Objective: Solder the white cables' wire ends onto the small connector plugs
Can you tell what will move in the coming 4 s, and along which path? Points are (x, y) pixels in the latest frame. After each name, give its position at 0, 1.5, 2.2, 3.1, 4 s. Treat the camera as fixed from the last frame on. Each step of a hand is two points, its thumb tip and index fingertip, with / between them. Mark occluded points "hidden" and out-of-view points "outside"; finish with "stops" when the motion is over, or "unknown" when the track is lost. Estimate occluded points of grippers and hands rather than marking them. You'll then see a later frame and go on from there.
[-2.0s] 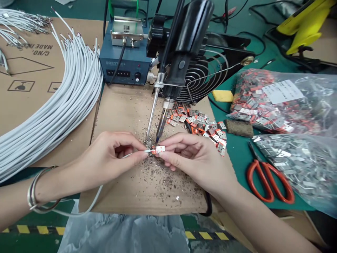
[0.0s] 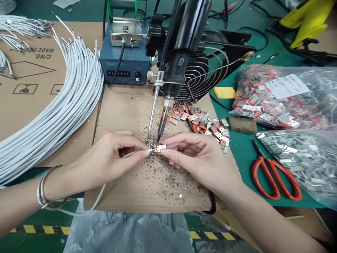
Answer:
white cable: (100, 195) (102, 200) (103, 198) outside outside
orange and silver connector plug: (160, 148) (162, 153) (161, 150) (174, 218) (179, 242)
left hand: (145, 153)/(151, 156) (147, 160)/(150, 163) (146, 156)/(151, 160) (172, 243)/(166, 237) (161, 252)/outside
right hand: (157, 152)/(161, 146) (159, 159)/(162, 150) (160, 154)/(162, 150) (181, 231)/(163, 208) (180, 249)/(177, 243)

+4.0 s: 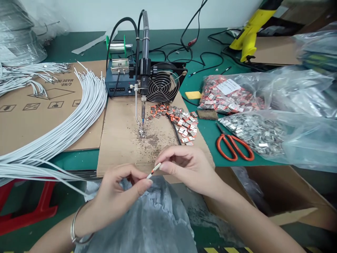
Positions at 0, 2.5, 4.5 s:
white cable: (79, 191) (78, 202) (78, 200)
orange and silver connector plug: (156, 168) (132, 161) (132, 163)
orange-handled scissors: (231, 143) (162, 206) hidden
left hand: (148, 179)/(146, 187) (132, 174)/(134, 161) (129, 173)/(131, 166)
right hand: (154, 164)/(154, 166) (162, 195)/(144, 217) unknown

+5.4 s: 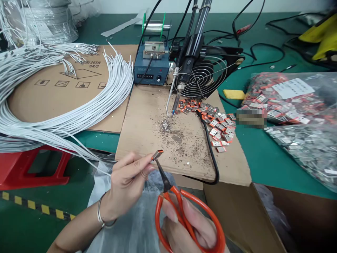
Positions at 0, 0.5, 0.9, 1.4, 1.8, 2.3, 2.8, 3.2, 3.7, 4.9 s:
white cable: (103, 172) (101, 176) (107, 179) (108, 176) (95, 159) (131, 143) (134, 137) (135, 137) (135, 136) (132, 140)
orange and silver connector plug: (158, 154) (161, 158) (169, 166) (167, 164) (159, 149) (172, 126) (176, 119) stops
orange-handled scissors: hidden hidden (198, 178) (224, 186) (277, 159) stops
left hand: (149, 166)/(159, 152) (158, 169)/(157, 158) (166, 178)/(162, 166) (160, 174)/(158, 162) (151, 154)/(148, 160) (168, 127)/(167, 130) (170, 121)/(168, 126) (171, 120)/(168, 126) (171, 120)/(168, 126) (168, 124)/(167, 130)

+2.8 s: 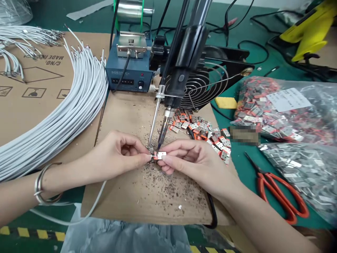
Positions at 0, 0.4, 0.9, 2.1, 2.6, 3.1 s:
white cable: (100, 194) (100, 194) (100, 194) (98, 197) (100, 217) outside
orange and silver connector plug: (161, 155) (161, 156) (161, 156) (161, 158) (167, 177) (186, 248)
left hand: (153, 157)/(151, 162) (154, 157)/(151, 162) (155, 158)/(152, 163) (151, 160)/(150, 165) (160, 183)/(156, 187) outside
right hand: (159, 158)/(159, 154) (161, 159)/(160, 153) (161, 158)/(159, 154) (160, 161)/(159, 155) (168, 183)/(165, 174) outside/(185, 247)

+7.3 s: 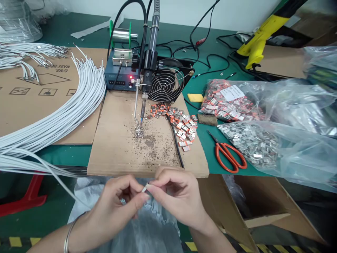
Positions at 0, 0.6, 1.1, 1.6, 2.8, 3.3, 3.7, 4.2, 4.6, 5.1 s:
white cable: (76, 197) (71, 194) (71, 195) (70, 196) (70, 193) (59, 178) (102, 168) (107, 161) (108, 161) (118, 176)
orange and silver connector plug: hidden hidden hidden hidden hidden hidden hidden (186, 144) (182, 145) (160, 153)
left hand: (147, 191)/(141, 200) (138, 188)/(130, 198) (146, 188)/(133, 196) (146, 190)/(135, 198) (147, 184)/(145, 188) (123, 174)/(117, 178) (130, 136)/(129, 139) (136, 133)/(137, 135) (138, 139)/(135, 143) (152, 148)/(139, 158)
right hand: (146, 185)/(151, 196) (139, 184)/(139, 186) (141, 179)/(147, 189) (154, 176)/(159, 177) (145, 181)/(145, 184) (185, 148)/(186, 149) (188, 148)/(188, 152) (184, 149)/(188, 146) (188, 147)/(189, 150) (151, 154)/(149, 153)

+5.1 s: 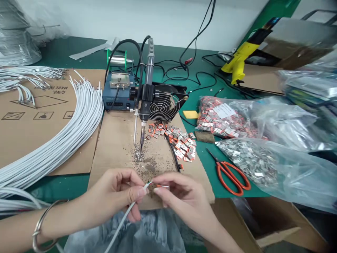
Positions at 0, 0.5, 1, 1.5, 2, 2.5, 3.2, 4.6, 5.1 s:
white cable: (120, 226) (117, 237) (111, 216) (110, 191) (111, 187) (112, 185) (113, 184) (112, 185) (111, 187)
orange and silver connector plug: (163, 186) (165, 196) (171, 176) (145, 155) (144, 152) stops
left hand: (155, 188)/(141, 196) (157, 199)/(145, 203) (142, 179)/(134, 185) (139, 158)/(139, 159) (139, 158)/(138, 158) (139, 156)/(139, 157) (139, 156)/(139, 156) (139, 157)/(138, 158) (139, 157)/(138, 159)
right hand: (154, 187)/(151, 186) (151, 192)/(154, 204) (160, 176)/(163, 174) (141, 157)/(144, 154) (141, 154)/(144, 153) stops

